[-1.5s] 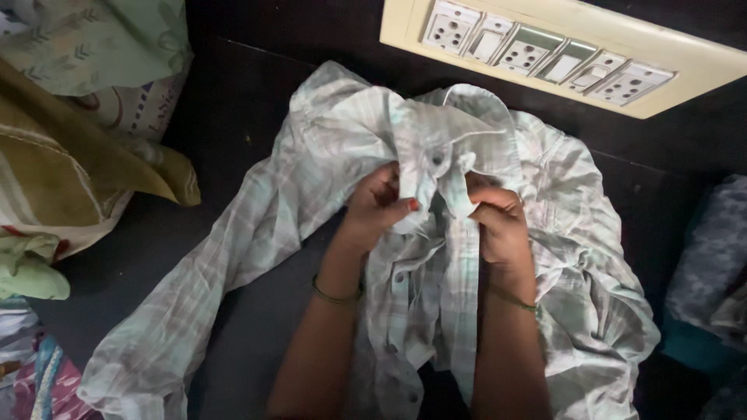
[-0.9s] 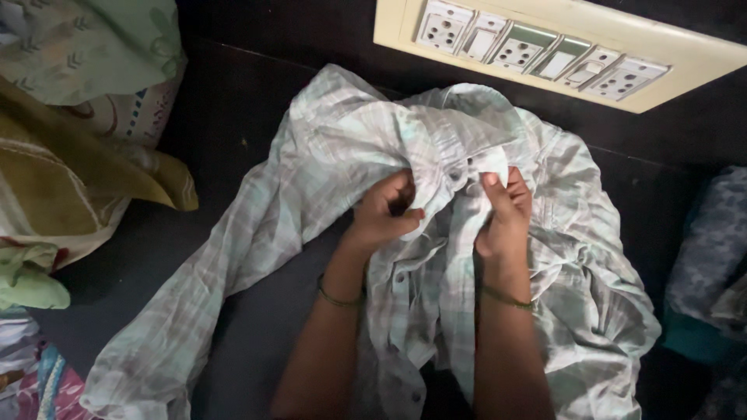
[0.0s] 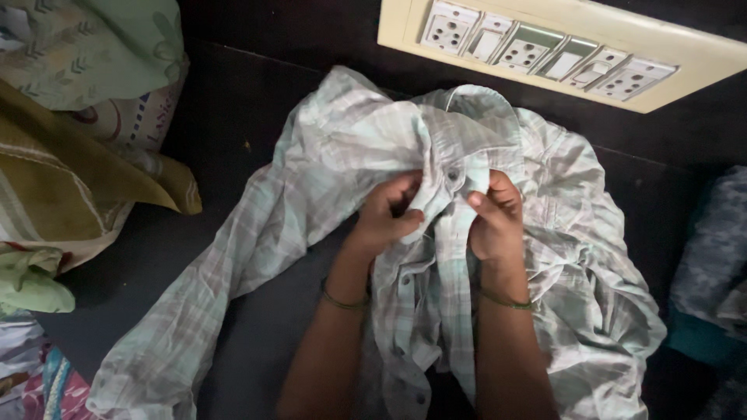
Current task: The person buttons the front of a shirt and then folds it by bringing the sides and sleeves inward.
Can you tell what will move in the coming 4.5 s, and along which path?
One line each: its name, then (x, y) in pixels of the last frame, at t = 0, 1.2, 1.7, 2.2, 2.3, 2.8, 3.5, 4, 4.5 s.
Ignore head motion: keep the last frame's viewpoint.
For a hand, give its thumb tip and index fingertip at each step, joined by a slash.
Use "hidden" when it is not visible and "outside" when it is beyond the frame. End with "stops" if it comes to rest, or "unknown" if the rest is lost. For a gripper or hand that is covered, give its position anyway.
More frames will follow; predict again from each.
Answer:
light green plaid shirt: (451, 231) (461, 244) (496, 227) (483, 194) (500, 219) (468, 188) (466, 187) (461, 188) (457, 185)
left hand: (425, 215)/(434, 178) (434, 202)/(440, 165) (437, 197)/(425, 152) (428, 213)/(431, 175) (446, 203)/(439, 175) (440, 201)/(434, 184) (435, 196)/(421, 190) (430, 193)/(418, 189) (427, 191)/(419, 183)
right hand: (473, 195)/(472, 179) (476, 296)/(487, 305) (455, 199)/(457, 183) (450, 208)/(454, 189) (433, 206)/(441, 191) (456, 198)/(465, 191) (449, 200)/(455, 197) (444, 203)/(447, 192) (429, 208)/(442, 204)

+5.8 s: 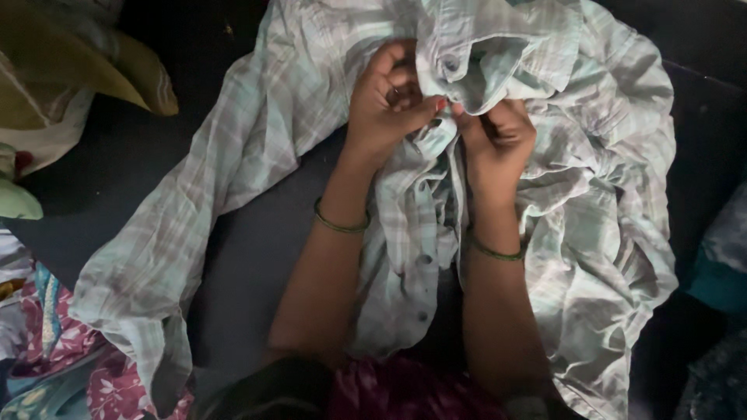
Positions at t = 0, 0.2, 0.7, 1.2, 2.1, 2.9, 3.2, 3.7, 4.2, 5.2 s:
light green plaid shirt: (453, 152) (452, 153) (445, 156) (444, 162) (507, 162) (518, 172) (526, 171) (532, 174) (537, 171) (456, 174)
left hand: (438, 103)/(425, 50) (439, 101)/(414, 41) (440, 101)/(408, 45) (442, 94)/(416, 50) (441, 148)/(466, 127) (441, 121)/(441, 117) (439, 118)/(443, 112) (439, 121)/(444, 117) (439, 115)/(445, 111) (308, 269)/(310, 256)
right hand: (456, 111)/(463, 103) (457, 106)/(463, 102) (443, 106)/(458, 106) (442, 98)/(461, 111) (446, 113)/(447, 110) (449, 118)/(458, 112) (450, 126)/(458, 122) (460, 138)/(457, 126) (469, 129)/(470, 109) (499, 220)/(500, 201)

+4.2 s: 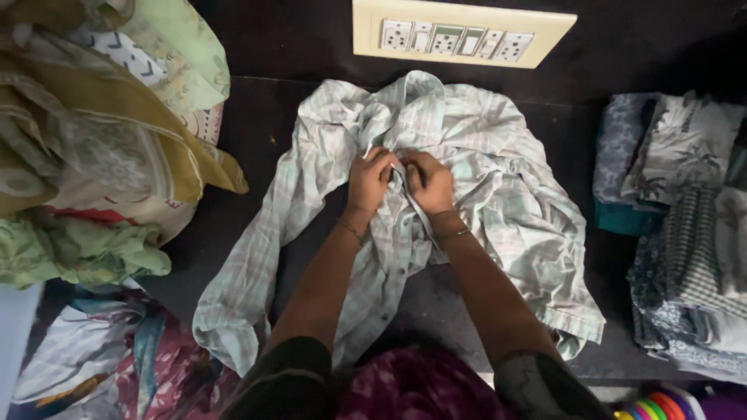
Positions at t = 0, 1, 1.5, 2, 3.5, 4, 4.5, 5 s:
light green plaid shirt: (460, 181) (412, 195) (420, 192) (423, 195) (424, 187) (428, 187) (435, 187) (436, 188)
left hand: (391, 166)/(394, 162) (329, 294)/(328, 283) (399, 219)/(401, 206) (402, 214)/(398, 211) (407, 207)/(406, 209) (412, 211)/(400, 214) (421, 213)/(422, 208) (420, 214)/(417, 212)
right hand: (411, 168)/(407, 156) (452, 221)/(448, 210) (451, 220)/(440, 208) (436, 216)/(441, 213) (417, 220)/(414, 212) (412, 224)/(414, 214) (422, 219)/(427, 208) (424, 215)/(430, 212)

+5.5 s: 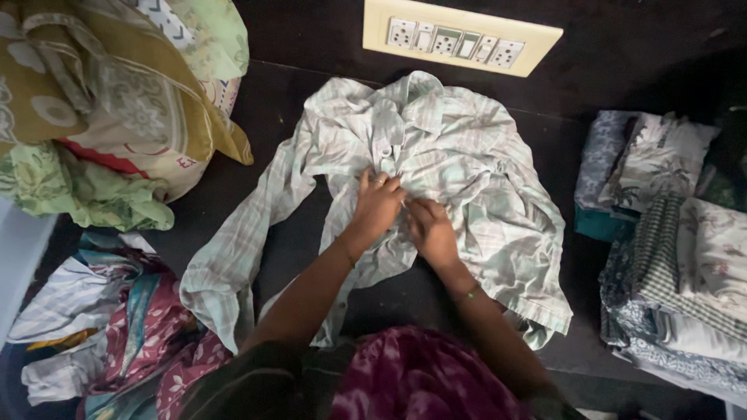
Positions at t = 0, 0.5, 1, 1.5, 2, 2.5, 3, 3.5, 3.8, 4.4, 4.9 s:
light green plaid shirt: (430, 177) (405, 169) (418, 165) (422, 167) (412, 175) (414, 179) stops
left hand: (399, 202)/(403, 194) (386, 190)/(380, 163) (378, 147)/(369, 125) (405, 211)/(403, 187) (406, 255)/(402, 249) (373, 206)/(374, 200) (406, 217)/(405, 215) (401, 218)/(403, 211) (405, 217)/(404, 206) (398, 209)/(399, 204) (395, 211)/(397, 207)
right hand: (412, 217)/(410, 203) (410, 194)/(413, 169) (436, 176)/(439, 161) (433, 214)/(435, 204) (403, 217)/(415, 227) (408, 221)/(415, 208) (431, 219)/(429, 209) (414, 224)/(418, 220) (420, 211)/(425, 205) (405, 209)/(408, 203) (404, 210)/(403, 206)

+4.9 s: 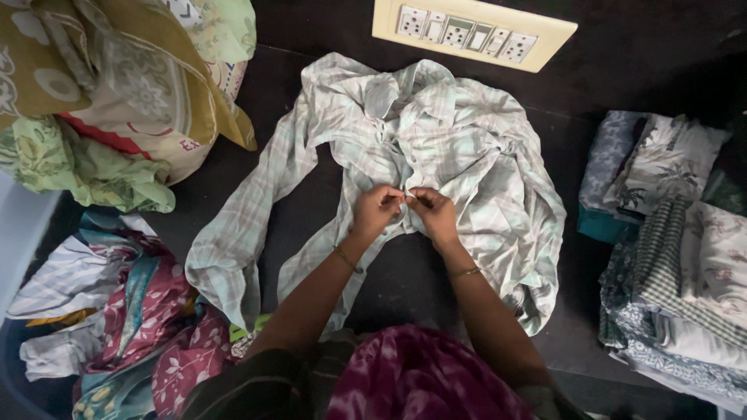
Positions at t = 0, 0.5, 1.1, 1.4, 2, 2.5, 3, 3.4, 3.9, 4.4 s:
light green plaid shirt: (423, 168) (422, 168) (428, 164) (426, 165) (428, 166) (408, 162) (416, 150) (423, 150) stops
left hand: (400, 199)/(401, 195) (400, 197)/(400, 183) (417, 201)/(428, 191) (407, 196)/(407, 193) (403, 196)/(407, 191) (402, 223)/(399, 193) (407, 198)/(395, 163) (409, 200)/(416, 174) (405, 187)/(411, 175) (398, 183)/(399, 171)
right hand: (408, 198)/(408, 195) (404, 204)/(413, 198) (408, 206)/(417, 198) (415, 198)/(417, 197) (415, 203)/(417, 195) (412, 203)/(410, 178) (457, 143)/(444, 132) (438, 183)/(445, 172) (423, 195)/(425, 193) (429, 189)/(425, 184)

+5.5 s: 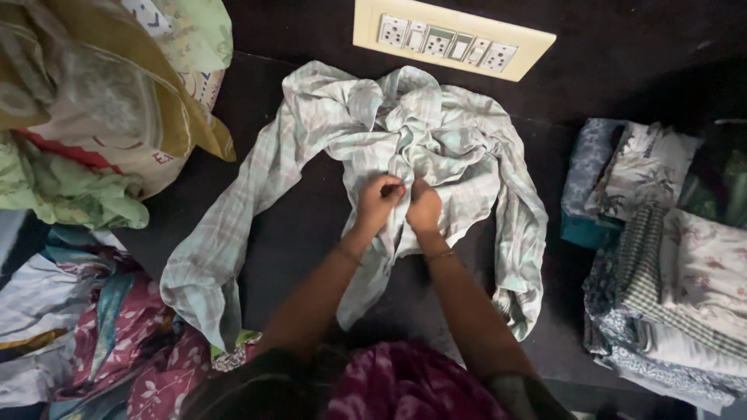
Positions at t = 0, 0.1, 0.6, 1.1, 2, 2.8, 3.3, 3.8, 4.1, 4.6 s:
left hand: (404, 192)/(402, 185) (402, 187)/(399, 181) (400, 188)/(403, 178) (395, 183)/(396, 174) (396, 184)/(400, 178) (400, 182)/(404, 178) (402, 185)/(400, 179) (397, 193)/(396, 186) (395, 194)/(399, 185) (383, 187)/(390, 182)
right hand: (406, 190)/(410, 186) (412, 184)/(417, 175) (409, 184)/(413, 179) (408, 183)/(411, 179) (401, 188)/(408, 180) (408, 185)/(411, 183) (405, 189)/(409, 185) (405, 193)/(408, 189) (403, 192)/(404, 184) (405, 208)/(412, 190)

